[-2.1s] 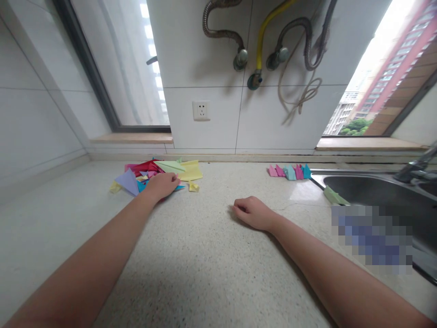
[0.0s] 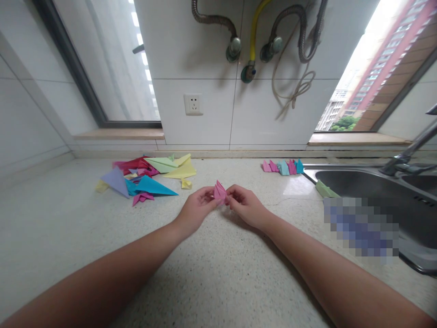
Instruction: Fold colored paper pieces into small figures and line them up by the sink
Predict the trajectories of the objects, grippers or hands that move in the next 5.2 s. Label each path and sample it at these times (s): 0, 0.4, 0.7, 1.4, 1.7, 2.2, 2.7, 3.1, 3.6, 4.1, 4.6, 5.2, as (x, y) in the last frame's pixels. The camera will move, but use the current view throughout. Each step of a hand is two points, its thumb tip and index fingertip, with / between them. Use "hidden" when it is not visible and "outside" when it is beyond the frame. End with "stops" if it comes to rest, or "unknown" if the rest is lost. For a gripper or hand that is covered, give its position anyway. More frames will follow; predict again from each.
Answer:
small pink paper crane: (219, 192) (219, 195) (219, 197) (218, 200) (217, 200) (219, 203) (218, 205) (217, 206) (220, 199) (220, 200) (221, 204) (224, 209)
left hand: (222, 200)/(220, 189) (223, 202)/(224, 197) (223, 203)/(225, 200) (220, 206)/(220, 193) (218, 205)/(220, 197) (218, 207)/(220, 201) (221, 207)/(221, 205) (218, 206)/(221, 207) (222, 205)/(217, 209) (223, 203)/(224, 203) (217, 198)/(215, 205) (221, 203)/(219, 210)
right hand: (226, 198)/(225, 199) (223, 201)/(224, 202) (224, 204)/(225, 204) (226, 206)/(223, 199) (224, 207)/(223, 200) (227, 207)/(223, 202) (226, 208)/(222, 206) (226, 207)/(222, 207) (223, 202)/(225, 205) (223, 201)/(226, 202) (221, 205)/(226, 209) (226, 208)/(231, 211)

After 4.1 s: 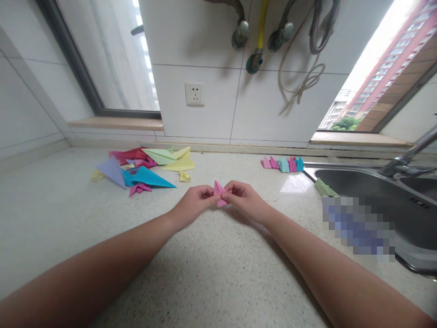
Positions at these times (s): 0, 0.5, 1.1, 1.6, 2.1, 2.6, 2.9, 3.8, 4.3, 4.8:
small pink paper crane: (219, 194) (220, 198) (223, 203) (226, 200) (223, 201) (222, 198) (221, 196) (217, 197) (222, 202) (222, 204)
left hand: (222, 197)/(223, 197) (216, 192)/(214, 199) (220, 197)/(218, 203) (221, 199)/(217, 201) (222, 199)/(221, 198) (220, 195)/(217, 198) (219, 194)/(218, 196) (222, 201)/(218, 199) (220, 204)/(217, 205) (217, 203)/(224, 206)
right hand: (222, 195)/(225, 196) (221, 199)/(225, 203) (225, 202)/(230, 206) (226, 201)/(231, 204) (225, 201)/(228, 202) (226, 198)/(229, 200) (224, 197)/(226, 196) (224, 202)/(225, 200) (227, 204)/(228, 203) (229, 204)/(230, 203)

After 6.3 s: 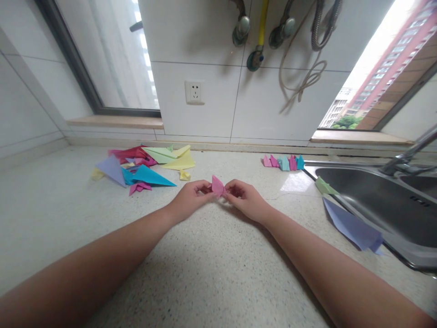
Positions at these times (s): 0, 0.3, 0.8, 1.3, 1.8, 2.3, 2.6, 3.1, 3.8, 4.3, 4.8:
small pink paper crane: (217, 186) (217, 185) (218, 184) (219, 183) (219, 184) (221, 183) (222, 181) (222, 183) (252, 170) (260, 164) (276, 152)
left hand: (219, 195)/(220, 192) (219, 194)/(219, 192) (221, 196)/(221, 192) (221, 194)/(219, 189) (219, 192)/(218, 190) (218, 192)/(223, 193) (218, 193)/(222, 191) (220, 194)/(223, 192) (218, 199)/(223, 199) stops
right hand: (223, 195)/(224, 194) (224, 193)/(224, 194) (223, 192)/(223, 191) (223, 192)/(225, 188) (221, 196)/(224, 188) (221, 196)/(226, 187) (223, 194)/(226, 185) (223, 195)/(225, 186) (250, 178)/(254, 174) (258, 173)/(263, 168) (274, 157)/(282, 156)

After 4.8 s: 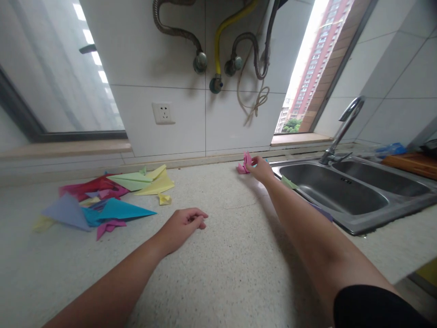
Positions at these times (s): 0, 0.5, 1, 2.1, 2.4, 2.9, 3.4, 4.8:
right hand: (246, 166)/(252, 163) (248, 172)/(255, 171) (248, 175)/(254, 173) (260, 168)/(259, 169) (262, 170)/(258, 168) (242, 170)/(237, 173) (232, 174)/(230, 171) (248, 172)/(253, 164)

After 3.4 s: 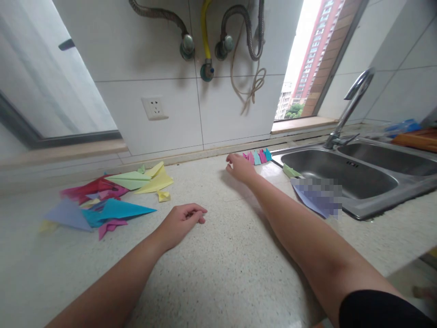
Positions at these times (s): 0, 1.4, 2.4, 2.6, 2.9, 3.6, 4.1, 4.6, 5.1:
right hand: (230, 165)/(228, 163) (247, 162)/(253, 154) (248, 165)/(251, 160) (248, 164)/(252, 160) (248, 162)/(252, 161) (250, 166)/(249, 162) (265, 159)/(261, 157) unknown

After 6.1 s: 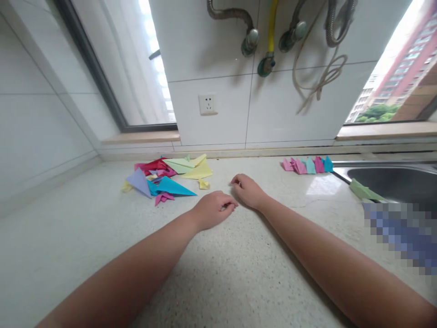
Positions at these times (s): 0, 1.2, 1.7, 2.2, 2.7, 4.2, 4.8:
large blue paper airplane: (170, 188) (182, 186) (227, 180) (253, 197) (243, 214) (251, 212) (246, 219)
left hand: (233, 207)/(238, 209) (174, 180)/(177, 179) (216, 178)/(219, 177) (232, 205)/(239, 201) (240, 216)/(239, 206) (230, 207)/(229, 206) (231, 209)/(232, 210)
right hand: (236, 184)/(232, 184) (233, 188)/(229, 188) (245, 181)/(240, 174) (261, 197)/(259, 199) (253, 220)/(251, 219) (265, 198)/(266, 206) (260, 206)/(255, 208)

